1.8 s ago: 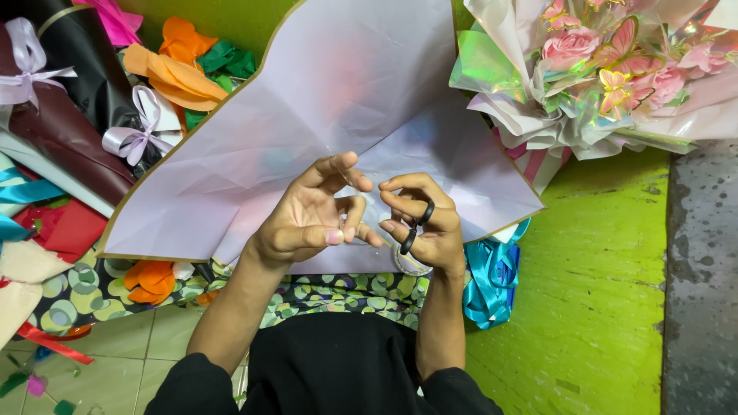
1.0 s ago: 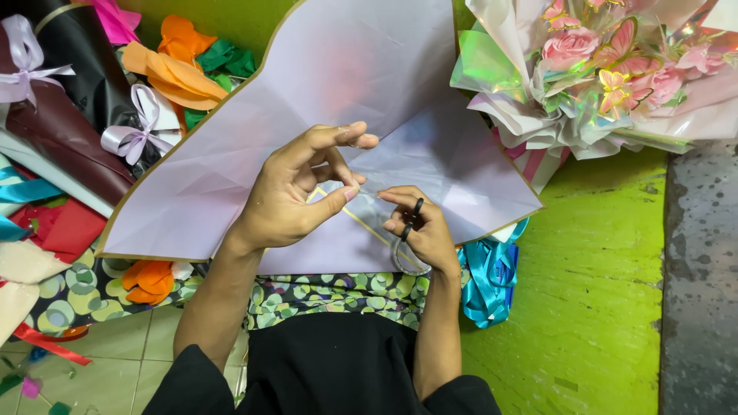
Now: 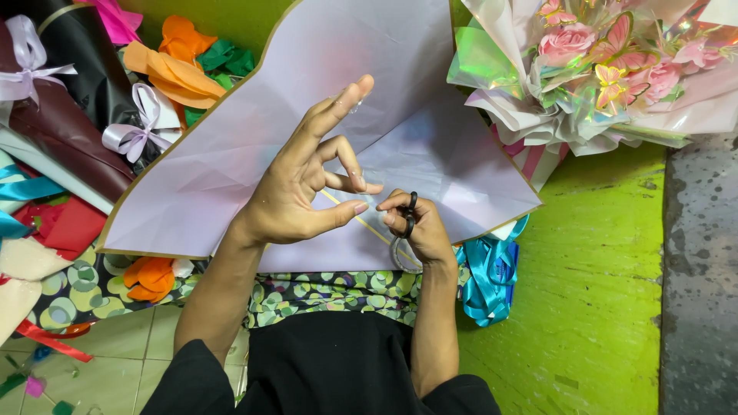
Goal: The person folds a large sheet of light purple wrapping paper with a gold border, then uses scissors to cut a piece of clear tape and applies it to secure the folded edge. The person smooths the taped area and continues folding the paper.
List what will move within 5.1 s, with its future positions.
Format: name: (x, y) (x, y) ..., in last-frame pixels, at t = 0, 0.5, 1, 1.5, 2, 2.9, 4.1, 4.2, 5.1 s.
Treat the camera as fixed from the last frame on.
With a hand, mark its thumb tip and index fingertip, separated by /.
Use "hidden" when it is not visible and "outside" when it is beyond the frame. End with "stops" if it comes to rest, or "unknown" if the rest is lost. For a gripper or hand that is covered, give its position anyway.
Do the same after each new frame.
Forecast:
black-handled scissors: (407, 218) (409, 208) (501, 209) (460, 197) (458, 195) (476, 206) (434, 224) (427, 223) (464, 217)
piece of clear tape: (355, 106) (356, 102) (377, 117) (375, 121) (378, 123) (398, 147) (374, 113) (375, 115) (365, 106)
piece of clear tape: (360, 175) (369, 168) (382, 178) (380, 187) (379, 188) (401, 200) (377, 139) (377, 138) (369, 136)
left hand: (368, 204)/(357, 90) (366, 206)/(354, 89) (372, 215)/(374, 108) (372, 222)/(374, 111) (370, 219)/(375, 114) (378, 235)/(397, 141) (378, 190)/(370, 109) (387, 186)/(377, 110) (377, 184)/(365, 96)
right hand: (383, 216)/(381, 211) (414, 185)/(400, 167) (595, 243)/(536, 203) (541, 187)/(487, 188) (535, 175)/(483, 187) (574, 214)/(499, 181) (399, 223)/(398, 218) (390, 220)/(390, 218) (525, 233)/(483, 217)

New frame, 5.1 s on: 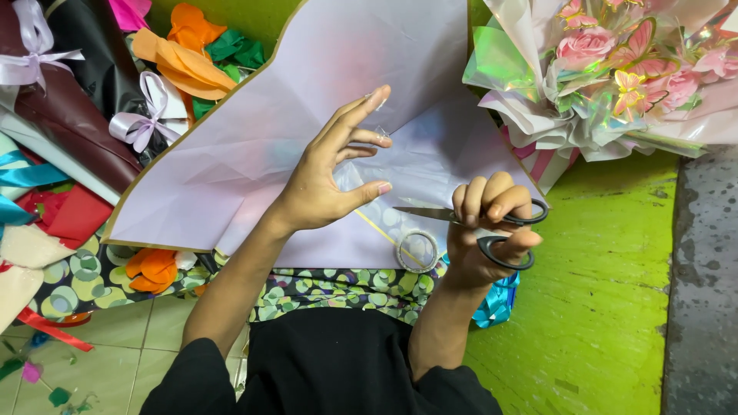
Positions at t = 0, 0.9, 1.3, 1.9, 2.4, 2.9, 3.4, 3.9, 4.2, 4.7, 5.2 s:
black-handled scissors: (475, 220) (450, 219) (474, 206) (465, 190) (468, 183) (495, 216) (468, 215) (464, 216) (455, 211) (457, 212) (458, 218)
piece of clear tape: (381, 104) (379, 105) (390, 122) (405, 148) (415, 165) (397, 139) (396, 138) (396, 138) (404, 143) (407, 147) (409, 153)
piece of clear tape: (383, 135) (379, 141) (389, 163) (404, 202) (409, 216) (404, 189) (407, 187) (407, 187) (410, 189) (410, 193) (414, 200)
left hand: (389, 183)/(381, 94) (388, 184)/(379, 95) (393, 202)/(390, 118) (386, 207)/(404, 136) (387, 215)/(419, 155) (384, 204)/(397, 129) (385, 203)/(397, 127) (385, 204)/(397, 128) (387, 208)/(403, 132) (387, 218)/(406, 139) (386, 225)/(411, 146)
right hand: (538, 239)/(494, 220) (518, 200)/(465, 215) (552, 191)/(502, 201) (538, 180)/(493, 181) (536, 173)/(489, 172) (584, 221)/(522, 210) (541, 226)/(488, 208) (531, 229)/(482, 214) (522, 215)/(475, 211) (525, 213)/(474, 211) (526, 219)/(474, 217)

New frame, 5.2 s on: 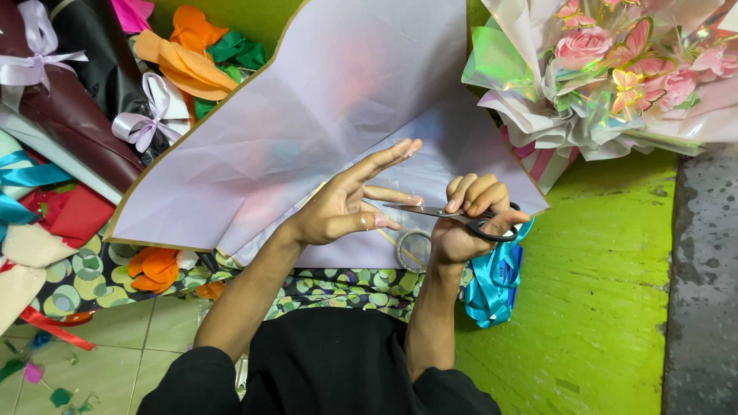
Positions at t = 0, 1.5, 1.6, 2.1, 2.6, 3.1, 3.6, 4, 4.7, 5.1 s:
black-handled scissors: (458, 217) (423, 209) (423, 209) (431, 208) (419, 240) (473, 241) (463, 215) stops
roll of clear tape: (415, 250) (415, 250) (415, 250) (415, 250) (415, 250) (415, 250) (428, 229) (476, 233) (475, 244) (475, 244)
piece of clear tape: (409, 152) (360, 133) (353, 129) (341, 123) (337, 138) (353, 190) (319, 173) (307, 168) hidden hidden
piece of clear tape: (414, 198) (371, 184) (370, 181) (364, 168) (357, 177) hidden hidden hidden hidden hidden
left hand: (386, 223)/(411, 145) (329, 188)/(359, 121) (326, 185)/(352, 117) (323, 175)/(340, 111) (321, 182)/(335, 127) (335, 215)/(355, 184) (306, 199)/(323, 167) (293, 194)/(308, 161) (303, 185)/(317, 155) (311, 190)/(325, 164)
right hand: (526, 218)/(474, 215) (416, 190)/(433, 180) (414, 190)/(433, 180) (425, 190)/(449, 190) (459, 176)/(449, 212) (469, 231)/(482, 237) (413, 242)/(442, 211) (453, 252)/(469, 229) (409, 212)/(413, 219) (404, 212)/(411, 220)

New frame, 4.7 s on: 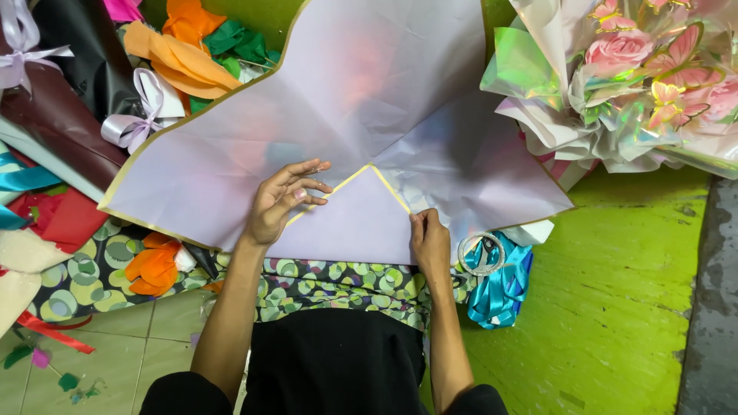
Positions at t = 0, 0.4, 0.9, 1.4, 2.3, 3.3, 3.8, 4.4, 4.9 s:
left hand: (302, 195)/(318, 162) (311, 200)/(326, 170) (326, 199)/(356, 181) (322, 200)/(351, 183) (328, 206)/(357, 188) (340, 211)/(364, 191) (336, 209)/(361, 189) (331, 207)/(359, 188) (304, 193)/(342, 179)
right hand: (413, 217)/(417, 224) (408, 217)/(415, 226) (413, 217)/(420, 222) (418, 224)/(425, 227) (379, 227)/(379, 231) (405, 215)/(421, 220) (420, 223)/(432, 217) (365, 225)/(365, 235) (345, 244)/(344, 235)

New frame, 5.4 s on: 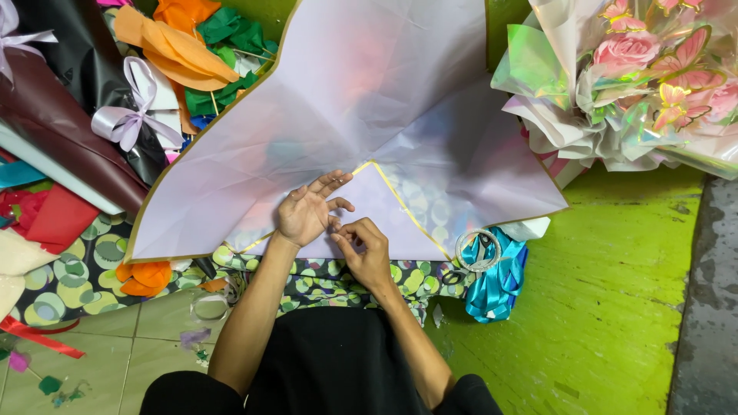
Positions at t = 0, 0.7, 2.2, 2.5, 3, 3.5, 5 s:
left hand: (302, 188)/(340, 172) (304, 187)/(340, 174) (308, 188)/(344, 175) (307, 187)/(345, 175) (309, 187)/(345, 173) (320, 192)/(348, 173) (338, 197)/(347, 169)
right hand: (334, 235)/(339, 234) (399, 236)/(399, 238) (436, 243)/(451, 245) (441, 242)/(449, 243) (438, 241)/(450, 239) (355, 192)/(363, 176) (375, 160)/(380, 162)

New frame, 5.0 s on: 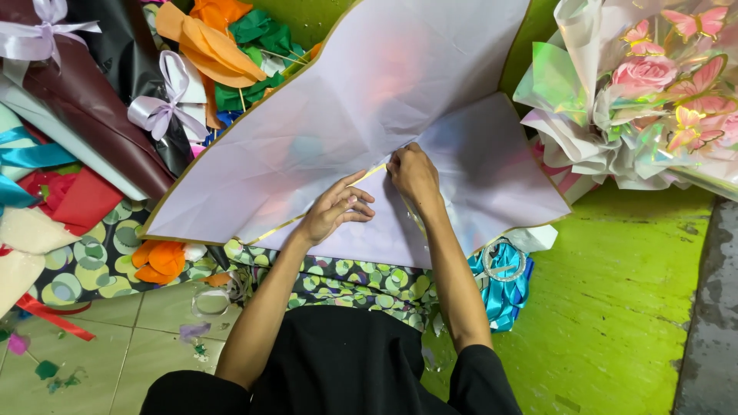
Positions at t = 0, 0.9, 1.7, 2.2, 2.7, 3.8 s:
left hand: (354, 199)/(363, 172) (352, 197)/(363, 174) (345, 192)/(358, 171) (339, 193)/(357, 168) (340, 196)/(358, 168) (327, 233)/(328, 211)
right hand: (390, 165)/(394, 167) (386, 169)/(407, 171) (393, 164)/(412, 164) (375, 197)/(372, 207) (361, 197)/(361, 199) (335, 188)/(335, 186)

